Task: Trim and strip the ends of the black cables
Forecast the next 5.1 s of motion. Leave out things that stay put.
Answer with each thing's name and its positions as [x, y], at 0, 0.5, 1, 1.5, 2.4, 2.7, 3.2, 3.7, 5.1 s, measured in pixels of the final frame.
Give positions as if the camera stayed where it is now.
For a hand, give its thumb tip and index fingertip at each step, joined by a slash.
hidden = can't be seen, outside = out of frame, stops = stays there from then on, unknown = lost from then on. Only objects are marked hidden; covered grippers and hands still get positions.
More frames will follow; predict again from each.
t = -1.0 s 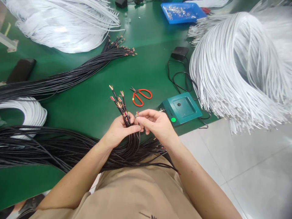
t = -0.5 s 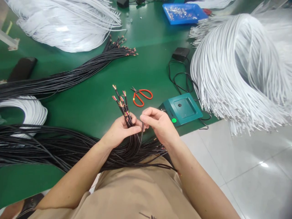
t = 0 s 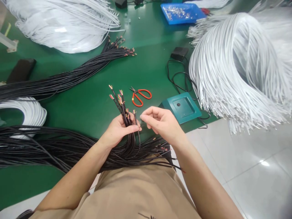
left hand: [140, 128]/[134, 122] [140, 127]/[133, 124] [137, 125]/[133, 120] [139, 126]/[129, 122] [135, 120]/[134, 117] [137, 123]/[132, 117] [139, 122]/[137, 116] [142, 120]/[138, 115] [141, 124]/[139, 113]
right hand: [141, 118]/[142, 122] [135, 115]/[137, 116] [156, 118]/[155, 134] [140, 119]/[137, 118] [139, 114]/[140, 129] [139, 115]/[138, 114] [139, 118]/[139, 121] [154, 114]/[154, 117] [139, 119]/[138, 120]

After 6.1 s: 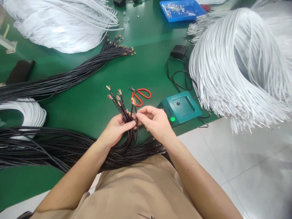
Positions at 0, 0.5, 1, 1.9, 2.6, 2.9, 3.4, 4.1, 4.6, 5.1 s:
bundle of black cables: [122, 152] [119, 151] [119, 151] [123, 150] [123, 151] [122, 151] [121, 150] [124, 153] [122, 154] [122, 165]
left hand: [136, 122]/[136, 118] [134, 116]/[127, 113] [135, 119]/[135, 110] [142, 121]/[139, 115] [141, 122]/[137, 117] [137, 121]/[134, 113] [138, 121]/[134, 114] [144, 122]/[139, 115] [141, 122]/[136, 114] [143, 133]/[139, 115]
right hand: [137, 114]/[137, 117] [138, 114]/[136, 112] [139, 114]/[137, 117] [157, 112]/[154, 116] [162, 104]/[162, 94] [141, 113]/[140, 114] [144, 114]/[143, 115] [156, 113]/[152, 116] [161, 107]/[159, 100] [141, 127]/[140, 129]

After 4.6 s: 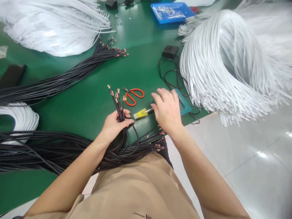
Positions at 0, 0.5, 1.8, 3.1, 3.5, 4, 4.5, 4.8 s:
bundle of black cables: [116, 152] [114, 162] [118, 172] [113, 160] [117, 154] [120, 150] stops
left hand: [134, 120]/[129, 113] [135, 130]/[131, 113] [138, 134]/[137, 125] [130, 126]/[131, 114] [135, 123]/[137, 114] [137, 120]/[134, 115] stops
right hand: [153, 105]/[150, 98] [132, 125]/[132, 127] [138, 131]/[140, 131] [134, 122]/[132, 126] [141, 117]/[139, 122] [149, 111]/[146, 113] [149, 111]/[147, 113] [147, 110]/[146, 110]

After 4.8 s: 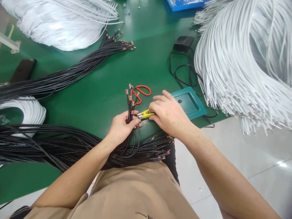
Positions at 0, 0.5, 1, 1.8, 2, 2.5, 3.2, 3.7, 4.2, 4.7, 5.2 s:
left hand: [142, 119]/[139, 113] [137, 118]/[133, 112] [137, 123]/[137, 113] [135, 120]/[135, 113] [138, 123]/[133, 118] [137, 122]/[129, 119] [132, 118]/[133, 111] [139, 123]/[137, 117] [136, 118]/[133, 115] [138, 122]/[137, 119] [140, 124]/[139, 122]
right hand: [153, 110]/[152, 110] [153, 106]/[151, 104] [135, 118]/[132, 120] [173, 113]/[155, 129] [143, 117]/[142, 120] [132, 117]/[134, 116] [144, 114]/[148, 118] [136, 106]/[137, 107] [153, 99]/[151, 102] [148, 110]/[144, 119] [149, 103]/[150, 110]

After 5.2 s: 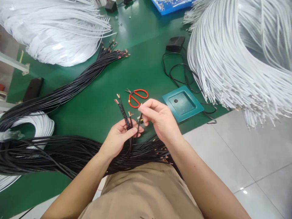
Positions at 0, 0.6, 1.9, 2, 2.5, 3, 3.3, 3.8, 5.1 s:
bundle of black cables: [122, 156] [120, 158] [113, 157] [113, 157] [115, 160] [115, 156] [114, 156] [122, 159] [117, 184]
left hand: [139, 127]/[138, 125] [138, 129]/[136, 127] [127, 126]/[121, 122] [128, 128]/[119, 124] [129, 126]/[119, 123] [129, 120]/[121, 121] [124, 116]/[128, 115] [137, 125]/[141, 126] [131, 138]/[132, 143]
right hand: [142, 107]/[145, 113] [130, 115]/[135, 120] [125, 141]/[125, 137] [125, 140]/[127, 139] [127, 139]/[125, 140] [127, 140]/[125, 141] [134, 132]/[133, 133] [129, 111]/[132, 114] [131, 140]/[134, 134]

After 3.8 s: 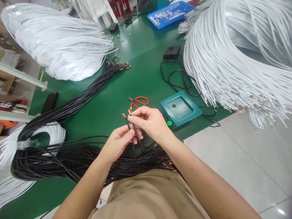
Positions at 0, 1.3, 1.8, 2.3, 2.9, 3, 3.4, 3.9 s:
bundle of black cables: [122, 163] [117, 186] [66, 202] [82, 174] [45, 211] outside [6, 148] [80, 120]
left hand: [136, 130]/[141, 131] [130, 142]/[132, 148] [46, 157]/[58, 144] [100, 206]/[104, 194] outside/[110, 214] outside/[96, 215] [16, 95]/[19, 83] [106, 83]/[117, 83]
right hand: [128, 118]/[131, 120] [128, 143]/[132, 139] [162, 154]/[168, 156] [105, 161]/[110, 141] outside/[96, 181] outside/[85, 185] [77, 109]/[20, 84] [114, 107]/[112, 104]

